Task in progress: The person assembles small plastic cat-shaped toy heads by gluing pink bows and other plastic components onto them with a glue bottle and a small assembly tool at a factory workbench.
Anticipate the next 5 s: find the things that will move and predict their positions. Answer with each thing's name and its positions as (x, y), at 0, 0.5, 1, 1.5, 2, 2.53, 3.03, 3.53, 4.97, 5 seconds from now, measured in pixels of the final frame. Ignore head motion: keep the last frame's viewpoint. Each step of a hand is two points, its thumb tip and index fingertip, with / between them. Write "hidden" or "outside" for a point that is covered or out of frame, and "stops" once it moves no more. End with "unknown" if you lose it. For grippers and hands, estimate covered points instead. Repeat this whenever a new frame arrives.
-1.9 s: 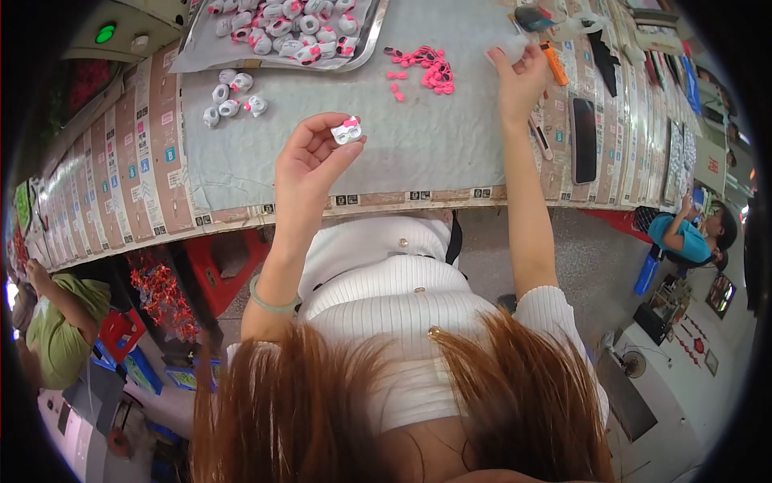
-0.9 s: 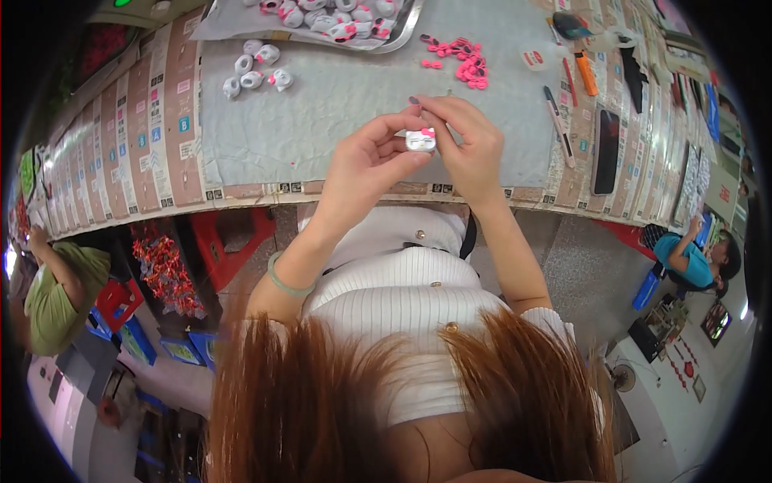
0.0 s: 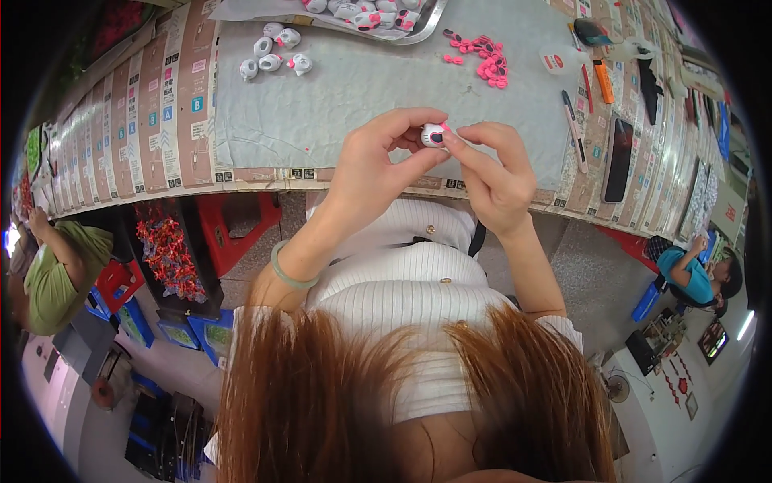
translucent glue bottle: (560, 60) (560, 60) (560, 60) (560, 60) (560, 60) (560, 60) (560, 60) (568, 102) (521, 170) (521, 171)
white cat toy head: (434, 135) (443, 145) (444, 146) (444, 140) (450, 145) (436, 108) hidden hidden hidden hidden
white cat toy head: (299, 64) (299, 64) (299, 64) (299, 64) (299, 64) (299, 64) (299, 70) (410, 103) (420, 110) (421, 110)
pink toy sunglasses: (439, 136) (457, 150) (456, 151) (451, 144) (453, 137) (441, 107) hidden hidden hidden hidden
left hand: (440, 149)/(440, 117) (444, 158)/(447, 131) (445, 158)/(447, 135) (450, 154)/(440, 128) (455, 151)/(456, 139) (445, 118)/(432, 93) (308, 68)/(300, 53) (409, 109)/(416, 84) (430, 129)/(422, 94) (428, 128)/(421, 94)
right hand: (465, 157)/(452, 135) (460, 158)/(459, 134) (461, 159)/(460, 135) (463, 152)/(455, 122) (455, 162)/(465, 133) (462, 144)/(463, 118) (572, 87)/(604, 90) (565, 101)/(573, 79) (494, 179)/(539, 150) (494, 180)/(539, 150)

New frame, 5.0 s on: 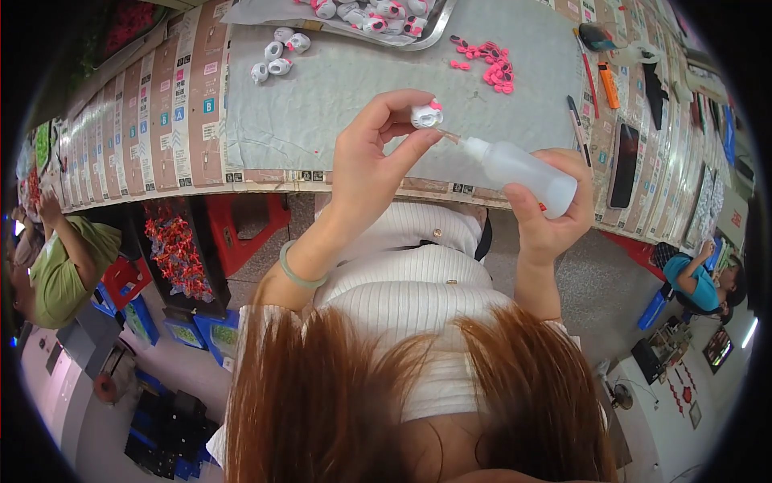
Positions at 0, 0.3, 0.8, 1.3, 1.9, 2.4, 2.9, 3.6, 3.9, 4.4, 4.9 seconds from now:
translucent glue bottle: (525, 174) (532, 172) (537, 173) (536, 173) (568, 76) (555, 66) stops
white cat toy head: (427, 115) (426, 116) (425, 116) (425, 115) (415, 111) (406, 109) (433, 124) (432, 128) (435, 133) (443, 133) (440, 144)
pink toy sunglasses: (460, 65) (460, 65) (460, 65) (460, 65) (460, 65) (460, 65) (436, 98) (448, 127) (439, 132) (454, 137) (449, 148)
right hand: (498, 183)/(543, 154) (502, 179)/(546, 153) (507, 181)/(553, 156) (510, 176)/(552, 155) (559, 81)/(581, 77) (471, 74)/(469, 69) (444, 102)/(433, 96) (464, 139)/(458, 120) (457, 144)/(447, 129) (463, 143)/(460, 123) (456, 154)/(456, 135)

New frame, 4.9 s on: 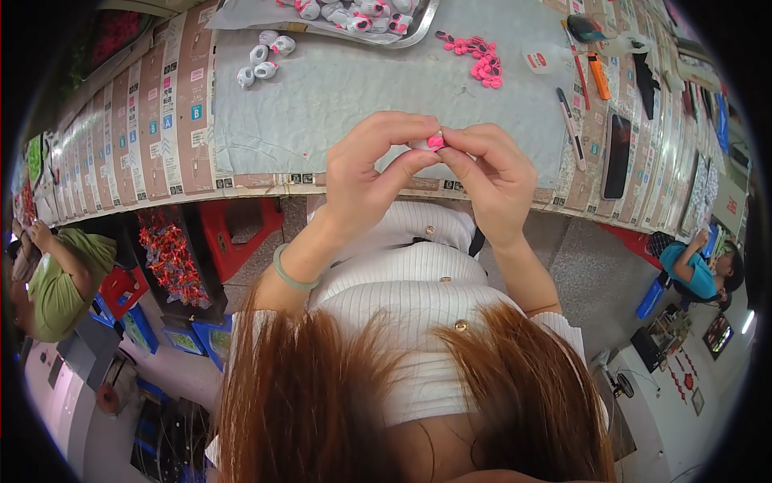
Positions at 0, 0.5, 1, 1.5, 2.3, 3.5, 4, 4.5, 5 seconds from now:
translucent glue bottle: (543, 59) (543, 59) (543, 59) (543, 59) (543, 59) (555, 49) (532, 142) (534, 171) (522, 164)
white cat toy head: (428, 142) (431, 137) (430, 141) (436, 144) (366, 22) hidden hidden hidden hidden
white cat toy head: (283, 45) (283, 45) (283, 45) (283, 45) (283, 45) (373, 54) stops
left hand: (429, 152)/(430, 130) (433, 150)/(432, 123) (445, 157)/(424, 132) (447, 161)/(435, 131) (384, 26)/(372, 4) (384, 93)/(384, 70) (420, 122)/(419, 89) (431, 130)/(417, 97) (433, 132)/(418, 99)
right hand: (445, 151)/(445, 132) (448, 148)/(446, 126) (444, 161)/(439, 124) (448, 161)/(443, 127) (509, 116)/(511, 96) (539, 50)/(549, 46) (518, 156)/(530, 118) (504, 183)/(553, 153) (494, 176)/(539, 145)

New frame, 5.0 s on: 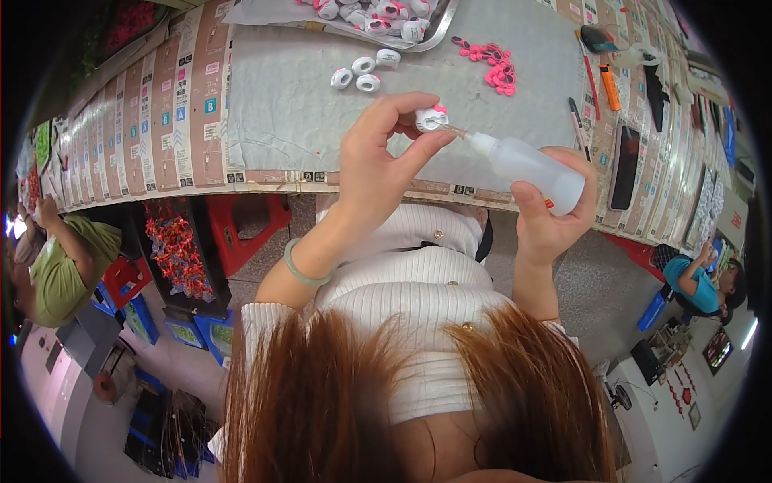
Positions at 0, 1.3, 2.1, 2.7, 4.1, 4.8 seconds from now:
translucent glue bottle: (533, 171) hidden (564, 75) (557, 77) stops
white cat toy head: (432, 118) hidden (408, 108) (435, 121) (457, 145) (440, 133)
pink toy sunglasses: hidden hidden hidden (510, 76) (466, 105) (461, 128)

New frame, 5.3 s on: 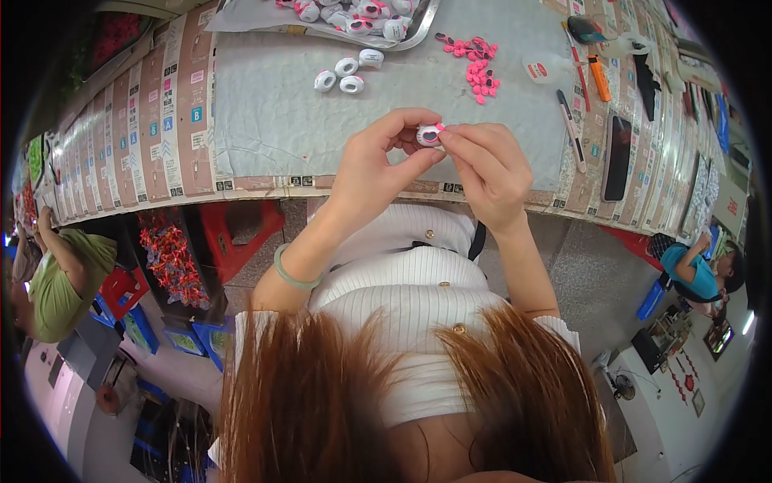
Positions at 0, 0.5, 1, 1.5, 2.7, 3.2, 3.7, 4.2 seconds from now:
white cat toy head: (429, 135) (435, 135) (432, 142) (429, 144) (438, 141) (420, 92) (444, 111) outside
pink toy sunglasses: (433, 135) (446, 140) (441, 145) (439, 147) (444, 132) (425, 88) hidden hidden
left hand: (438, 152)/(435, 122) (438, 150)/(441, 120) (434, 153)/(436, 127) (435, 155)/(436, 129) (442, 155)/(440, 128) (353, 29)/(355, 20) (383, 19)/outside outside
right hand: (451, 148)/(449, 136) (456, 149)/(452, 131) (453, 153)/(449, 136) (449, 156)/(446, 139) (442, 163)/(447, 127) (468, 127)/(476, 97) (424, 108)/(426, 92) outside

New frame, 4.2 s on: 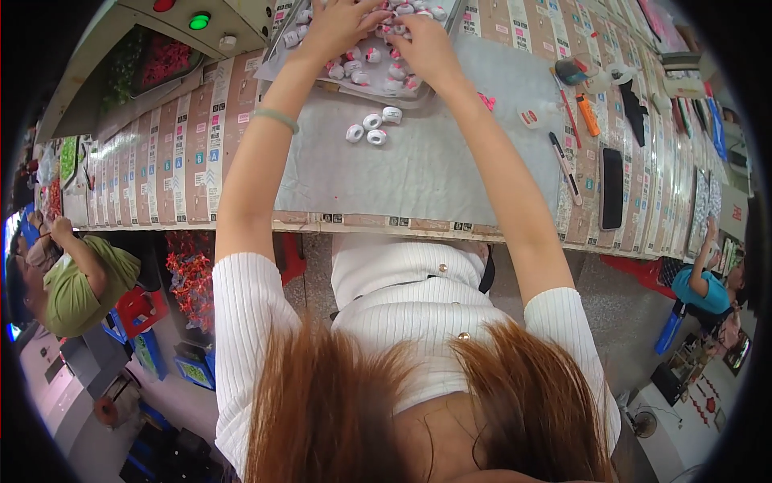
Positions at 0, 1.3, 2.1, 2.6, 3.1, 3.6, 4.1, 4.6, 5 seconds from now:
translucent glue bottle: (537, 116) (514, 181) (515, 199) (511, 202) (516, 199) (514, 200) (541, 118) (534, 117) (534, 117)
white cat toy head: (376, 136) (425, 161) (429, 167) (426, 166) (430, 169) (428, 167) (420, 164) (433, 168) (451, 185)
pink toy sunglasses: hidden hidden hidden hidden hidden hidden hidden (488, 133) (457, 164)
left hand: (381, 20)/outside (434, 175)/(428, 143) (442, 183)/(433, 154) (438, 183)/(429, 153) (440, 185)/(435, 156) (438, 182)/(432, 154) (424, 178)/(419, 151) (435, 181)/(433, 155) (453, 199)/(458, 175)
right hand: (392, 40)/(394, 28) (505, 190)/(520, 159) (494, 213)/(532, 183) (491, 218)/(527, 186) (496, 212)/(533, 186) (497, 213)/(531, 187) (529, 116)/(556, 110) (498, 144)/(494, 135) (464, 169)/(460, 157)

